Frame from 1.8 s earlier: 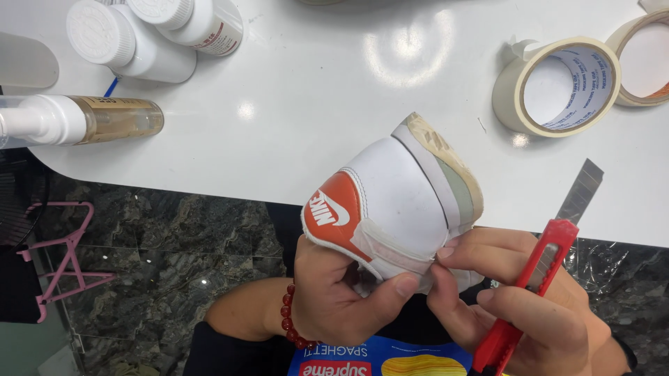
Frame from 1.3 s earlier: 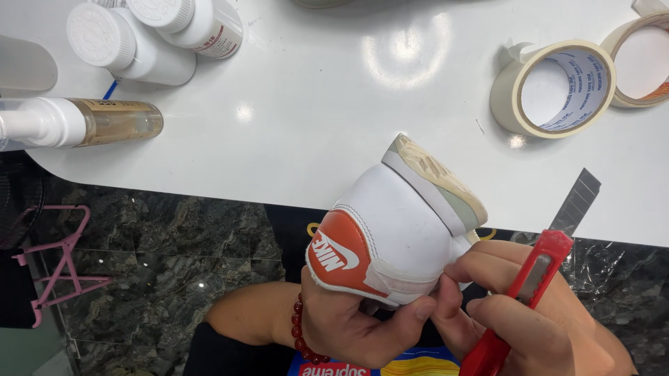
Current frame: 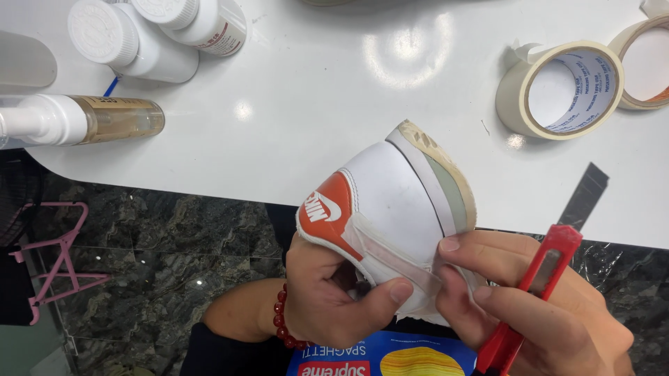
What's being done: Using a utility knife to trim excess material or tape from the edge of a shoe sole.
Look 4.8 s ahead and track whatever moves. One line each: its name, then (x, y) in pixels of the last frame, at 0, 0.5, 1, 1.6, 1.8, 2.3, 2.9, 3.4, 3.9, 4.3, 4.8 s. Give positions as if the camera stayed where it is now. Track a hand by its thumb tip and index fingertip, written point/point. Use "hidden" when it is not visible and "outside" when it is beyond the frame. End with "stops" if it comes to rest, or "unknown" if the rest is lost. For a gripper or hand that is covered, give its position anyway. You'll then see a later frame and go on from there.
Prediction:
white Nike sneaker with taped swoosh: (395, 222) (398, 218) (416, 225) (411, 226) (417, 233) (426, 216) (428, 212) stops
red utility knife: (541, 274) (539, 274) (528, 284) (566, 215) (514, 199) (560, 217) (557, 223) (555, 247) (553, 258) stops
left hand: (399, 283)/(393, 218) (407, 288)/(404, 221) (393, 263)/(408, 211) (397, 257)/(409, 173) (403, 252)/(413, 173) (389, 246)/(410, 186) (397, 241)/(398, 192) (392, 236)/(358, 147) (397, 243)/(369, 155) (391, 243)/(371, 156) (395, 232)/(363, 165)
right hand: (438, 276)/(490, 274) (432, 284)/(483, 273) (430, 284)/(475, 269) (455, 237)/(532, 211) (431, 231)/(492, 194) (436, 238)/(523, 210) (432, 237)/(524, 216) (431, 241)/(518, 227) (433, 244)/(517, 234) (432, 252)/(516, 242) (430, 248)/(512, 237)

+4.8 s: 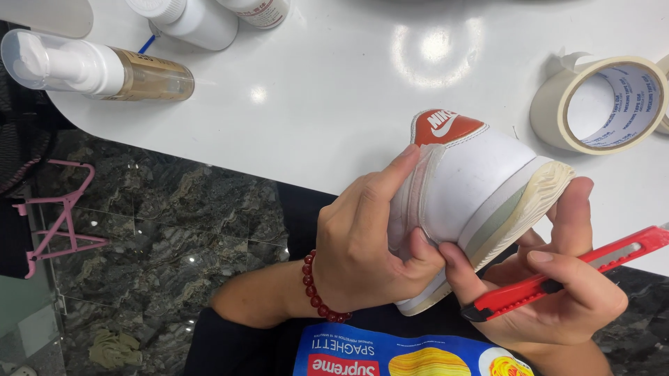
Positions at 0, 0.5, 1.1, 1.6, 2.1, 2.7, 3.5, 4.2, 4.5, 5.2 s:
white Nike sneaker with taped swoosh: (462, 207) (457, 220) (427, 228) (434, 226) (439, 221) (435, 221) (444, 226) (441, 228) (441, 229) (448, 225)
red utility knife: (577, 272) (572, 232) (633, 230) (629, 224) (602, 215) (580, 240) (588, 246) (581, 244) (573, 272) (566, 268)
left hand: (421, 226)/(403, 154) (416, 247)/(421, 152) (411, 225)/(461, 112) (428, 204)/(471, 121) (421, 215)/(474, 117) (430, 196)/(471, 117) (451, 190)/(481, 111) (449, 215)/(478, 110) (456, 210)/(485, 133) (438, 226)/(482, 124)
right hand: (450, 247)/(542, 244) (452, 244)/(541, 220) outside outside/(651, 237) (631, 226)/(609, 197) (582, 238)/(584, 222) (594, 246)/(592, 227) (589, 246)/(595, 229) (565, 270)/(576, 252) (544, 266)/(556, 251)

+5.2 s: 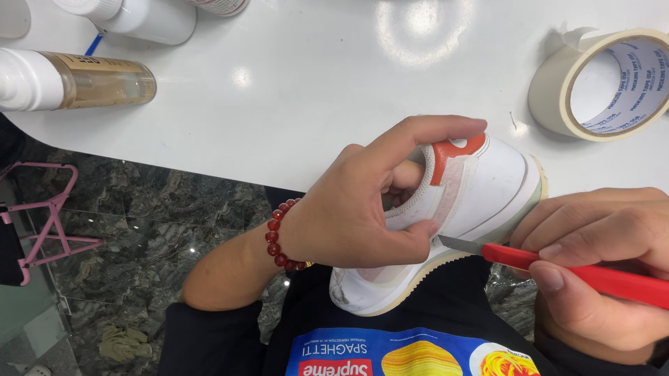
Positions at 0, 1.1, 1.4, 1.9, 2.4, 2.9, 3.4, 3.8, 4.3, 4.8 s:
white Nike sneaker with taped swoosh: (437, 232) (438, 230) (440, 231) (395, 183) (387, 154) (382, 152) (382, 147) stops
red utility knife: (567, 272) (565, 267) (573, 255) (603, 121) (595, 101) (587, 115) (579, 117) (578, 114) stops
left hand: (427, 232)/(473, 117) (426, 232)/(456, 140) (433, 225)/(460, 141) (452, 138)/(499, 69) (440, 144)/(496, 67) (428, 148)/(486, 71) (425, 147)/(482, 74) (428, 145)/(478, 77) (426, 146)/(480, 76) (426, 145)/(475, 79)
right hand: (542, 268)/(556, 253) (548, 266)/(559, 250) (568, 256)/(575, 236) (588, 112)/(561, 132) (540, 119)/(546, 117) (537, 128)/(544, 126) (531, 129)/(537, 124) (526, 125)/(537, 123) (535, 123)/(542, 121) (530, 121)/(539, 119)

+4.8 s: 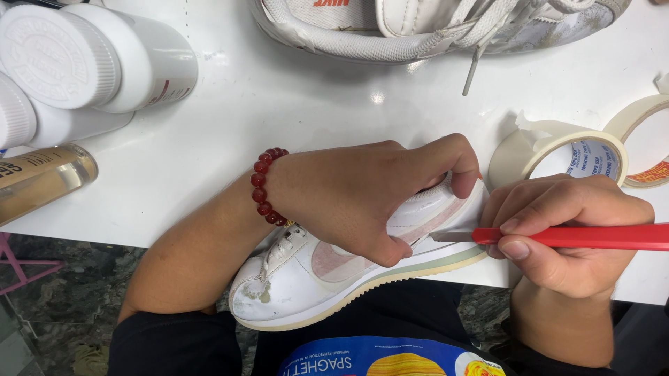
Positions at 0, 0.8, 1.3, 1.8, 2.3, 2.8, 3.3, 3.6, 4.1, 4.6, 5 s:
white Nike sneaker with taped swoosh: (358, 262) (357, 263) (358, 263) (359, 263) (358, 268) (358, 269) (359, 268) (360, 267) (359, 267) (355, 278) (364, 292)
red utility knife: (559, 237) (559, 239) (559, 238) (558, 231) (559, 235) (559, 233) (563, 230) (564, 228) (570, 221) (595, 311) (494, 331)
left hand: (401, 259)/(454, 190) (402, 257)/(450, 189) (402, 258)/(451, 190) (399, 263)/(455, 195) (398, 264)/(454, 204) (399, 263)/(451, 203) (400, 265)/(451, 205) (398, 264)/(451, 205) (398, 262)/(453, 205) (398, 261)/(442, 213) (409, 263)/(431, 213)
right hand: (510, 237)/(519, 229) (508, 242)/(517, 234) (504, 243)/(516, 235) (504, 238)/(515, 229) (508, 245)/(516, 237) (511, 241)/(522, 236) (518, 234)/(530, 233) (524, 231)/(533, 230) (535, 225)/(546, 222) (516, 293)/(535, 282) (405, 279)/(452, 307)

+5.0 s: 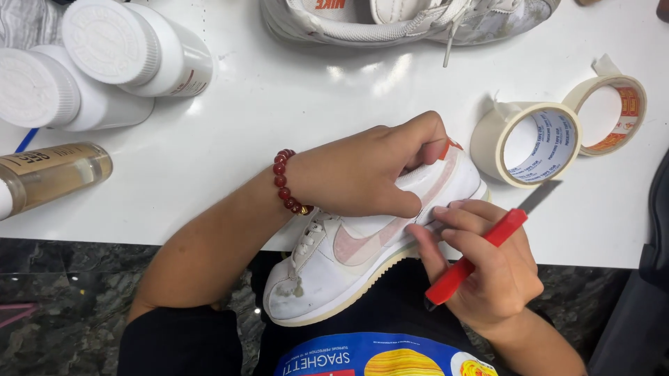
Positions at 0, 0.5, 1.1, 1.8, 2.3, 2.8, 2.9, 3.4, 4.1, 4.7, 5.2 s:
white Nike sneaker with taped swoosh: (374, 240) (377, 241) (373, 237) (376, 238) (351, 249) (317, 259) (317, 256) (383, 236) (392, 246) (394, 232) (388, 236)
red utility knife: (489, 245) (475, 240) (481, 242) (559, 215) (621, 169) (584, 174) (586, 174) (631, 215) (498, 293) (456, 249) (454, 246)
left hand: (411, 208)/(425, 161) (411, 209)/(417, 161) (419, 209)/(415, 155) (415, 206)/(418, 160) (378, 209)/(361, 161) (296, 223)/(263, 191) (282, 224)/(262, 195) (322, 249)/(339, 178) (344, 273)/(368, 181) (375, 226)/(364, 123) (368, 236)/(364, 116)
right hand: (409, 224)/(452, 228) (417, 208)/(437, 222) (413, 209)/(445, 226) (489, 185)/(519, 204) (563, 141)/(596, 153) (546, 148)/(562, 155) (545, 148)/(564, 154) (606, 193)/(615, 197) (469, 304)/(477, 257) (395, 261)/(437, 229) (393, 264)/(433, 223)

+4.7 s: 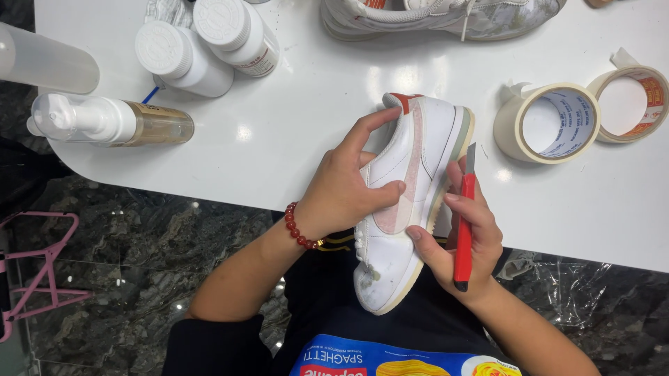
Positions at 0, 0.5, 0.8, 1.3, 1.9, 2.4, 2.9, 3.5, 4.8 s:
white Nike sneaker with taped swoosh: (413, 198) (408, 202) (403, 209) (450, 218) (440, 243) (445, 225) (428, 200) (399, 155) (392, 215)
red utility knife: (465, 217) (464, 216) (459, 221) (498, 250) (529, 242) (584, 195) (571, 185) outside (497, 335)
left hand: (398, 189)/(393, 110) (392, 197)/(393, 104) (399, 171)/(387, 92) (424, 258)/(423, 155) (430, 189)/(437, 84) (420, 272)/(384, 106) (413, 241)/(328, 110) (400, 224)/(392, 181) (399, 301)/(415, 259)
right hand: (413, 232)/(448, 197) (411, 236)/(445, 193) (407, 242)/(443, 201) (436, 252)/(494, 179) (445, 274)/(518, 194) (490, 205)/(545, 131) (473, 196)/(533, 132) outside (516, 366)/(528, 352)

